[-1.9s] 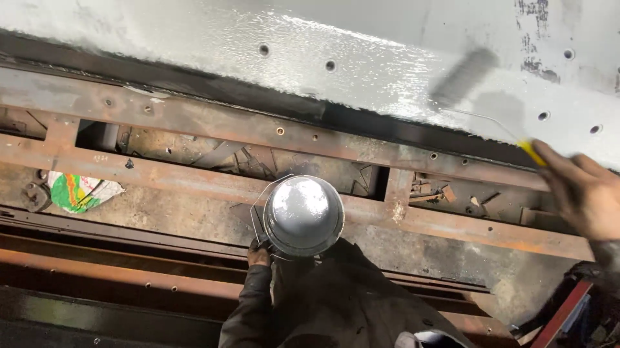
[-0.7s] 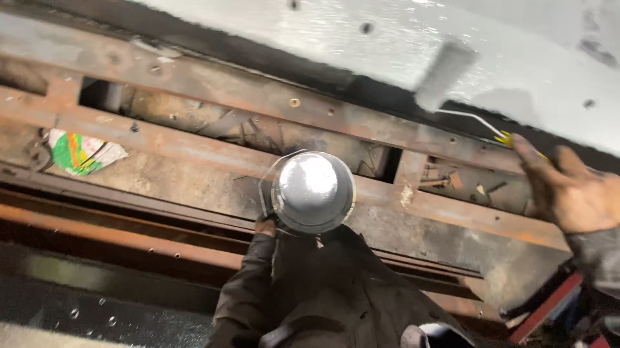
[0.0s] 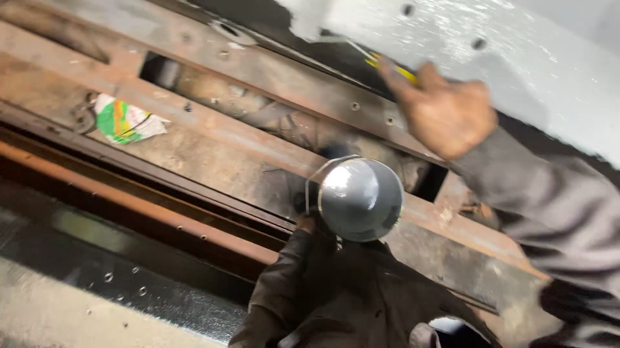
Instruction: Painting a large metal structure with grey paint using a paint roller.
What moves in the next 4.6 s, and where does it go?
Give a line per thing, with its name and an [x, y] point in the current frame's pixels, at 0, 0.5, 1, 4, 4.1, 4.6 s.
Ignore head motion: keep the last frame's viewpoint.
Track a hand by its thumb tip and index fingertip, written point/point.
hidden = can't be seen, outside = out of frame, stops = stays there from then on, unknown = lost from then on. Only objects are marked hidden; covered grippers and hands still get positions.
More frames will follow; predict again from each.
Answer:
paint roller with yellow handle: [341, 41] [426, 95] outside outside outside outside
metal paint bucket with wire handle: [359, 198] [355, 202] [335, 200] [390, 207] [384, 207] [353, 202]
left hand: [276, 215]/[279, 208] [301, 211]/[303, 205] [309, 224]/[316, 217] [370, 210]/[364, 203] [368, 208]/[363, 201] [330, 220]/[323, 216]
right hand: [424, 110]/[433, 107] [492, 153]/[470, 120] outside outside outside outside

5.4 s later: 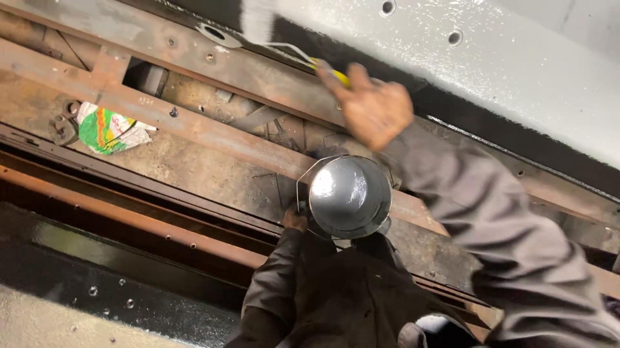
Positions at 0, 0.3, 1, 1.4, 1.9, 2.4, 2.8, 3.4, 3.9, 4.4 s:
paint roller with yellow handle: [285, 45] [295, 46] [531, 204] [514, 238] [488, 229] [406, 220] [388, 218] [369, 177] [248, 151] [140, 134]
metal paint bucket with wire handle: [350, 197] [339, 200] [371, 200] [371, 200] [371, 200] [341, 196] [346, 192] [286, 177] [144, 112] [112, 106]
left hand: [302, 214]/[297, 203] [300, 212]/[302, 207] [342, 164]/[335, 157] [494, 108]/[505, 92] [308, 120]/[298, 112] [286, 212]/[284, 212] [286, 203]/[285, 204] [261, 151]/[279, 166] [137, 88]/[157, 98] [46, 110]/[34, 105]
right hand: [360, 98]/[327, 68] [358, 96]/[329, 61] [565, 267]/[572, 242] [540, 296]/[549, 275] [519, 281]/[524, 260] [450, 255]/[445, 235] [434, 257]/[432, 238] [392, 227]/[385, 207] [272, 187]/[271, 172] [179, 162]/[178, 143]

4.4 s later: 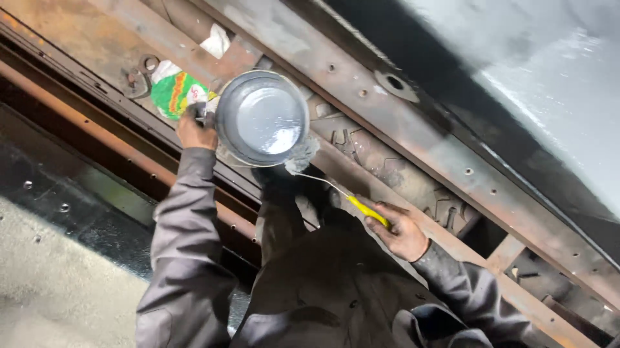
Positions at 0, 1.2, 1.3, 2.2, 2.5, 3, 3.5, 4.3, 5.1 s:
paint roller with yellow handle: [327, 182] [268, 117] [264, 112] [279, 142] [279, 145] [291, 142] [383, 115] outside [536, 86]
metal paint bucket with wire handle: [262, 118] [286, 131] [286, 128] [277, 127] [273, 128] [262, 119] [257, 117] [268, 126] [255, 124]
left hand: [211, 114]/[201, 106] [228, 140]/[226, 132] [226, 139]/[227, 130] [224, 140]/[227, 137] [224, 147]/[226, 140] [220, 146]/[226, 142] [219, 147]/[223, 141] [222, 149]/[227, 148] [237, 162]/[234, 149]
right hand: [367, 224]/[366, 203] [266, 137]/[266, 138] [262, 134]/[264, 134] [309, 175]/[309, 167] [313, 172]/[315, 163] [314, 163]/[311, 151] [444, 190]/[447, 171] outside [586, 176]/[590, 136]

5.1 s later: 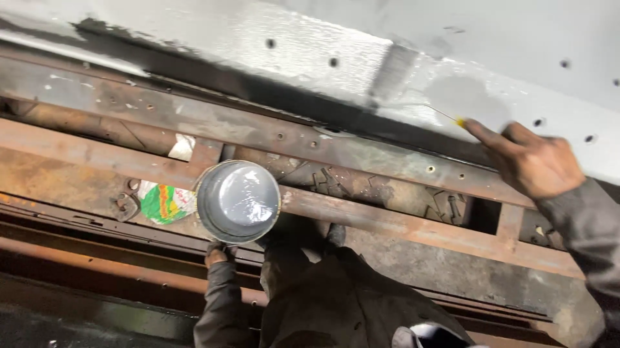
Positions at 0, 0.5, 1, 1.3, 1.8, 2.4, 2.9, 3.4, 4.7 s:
paint roller with yellow handle: [421, 103] [317, 56] [105, 28] [366, 111] [390, 100] [47, 2] [435, 105] [383, 85] [410, 131]
metal paint bucket with wire handle: [238, 201] [241, 199] [249, 198] [241, 202] [240, 200] [250, 198] [235, 199] [242, 201] [128, 178]
left hand: [233, 242]/[227, 231] [221, 242]/[222, 232] [225, 238]/[226, 232] [235, 237]/[236, 233] [220, 240]/[220, 232] [229, 240]/[230, 231] [224, 241]/[211, 227] [237, 226]/[247, 224] [131, 228]/[143, 218]
right hand: [491, 153]/[475, 125] [389, 92]/[366, 65] [193, 49]/[160, 33] [450, 146]/[418, 127] [463, 140]/[442, 118] [126, 24]/[82, 0] [510, 160]/[491, 131] [453, 129]/[434, 100] [489, 192]/[481, 169]

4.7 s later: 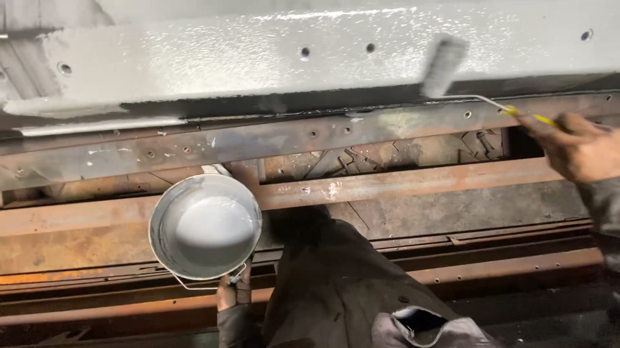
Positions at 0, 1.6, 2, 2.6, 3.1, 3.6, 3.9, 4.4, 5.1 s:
paint roller with yellow handle: [472, 97] [26, 271] [79, 253] [67, 249] [96, 227] [138, 222] [148, 210] [169, 201] [159, 202]
metal paint bucket with wire handle: [205, 227] [91, 248] [80, 242] [53, 240] [78, 235] [99, 231] [87, 234] [100, 228] [103, 223]
left hand: [226, 270]/[230, 257] [98, 303]/[94, 289] [97, 299]/[84, 286] [71, 299]/[61, 284] [111, 296]/[99, 284] [105, 286]/[111, 270] [110, 285]/[103, 275] [109, 287]/[108, 269] [114, 278]/[116, 264]
right hand: [580, 131]/[568, 112] [47, 246]/[30, 249] [98, 257]/[101, 254] [104, 252]/[105, 239] [136, 228]/[140, 216] [174, 220]/[191, 200] [192, 222]/[195, 219] [215, 210]/[217, 211] [196, 207]/[205, 204]

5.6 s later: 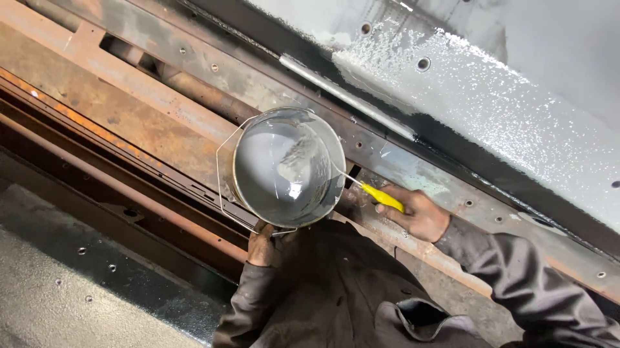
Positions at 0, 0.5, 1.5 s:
paint roller with yellow handle: [336, 169] [463, 73] hidden
metal paint bucket with wire handle: [288, 167] [288, 154] [181, 121]
left hand: [273, 223]/[275, 210] [292, 218]/[284, 204] [182, 182]/[178, 169]
right hand: [380, 211]/[376, 195] [508, 140]/[505, 111] unknown

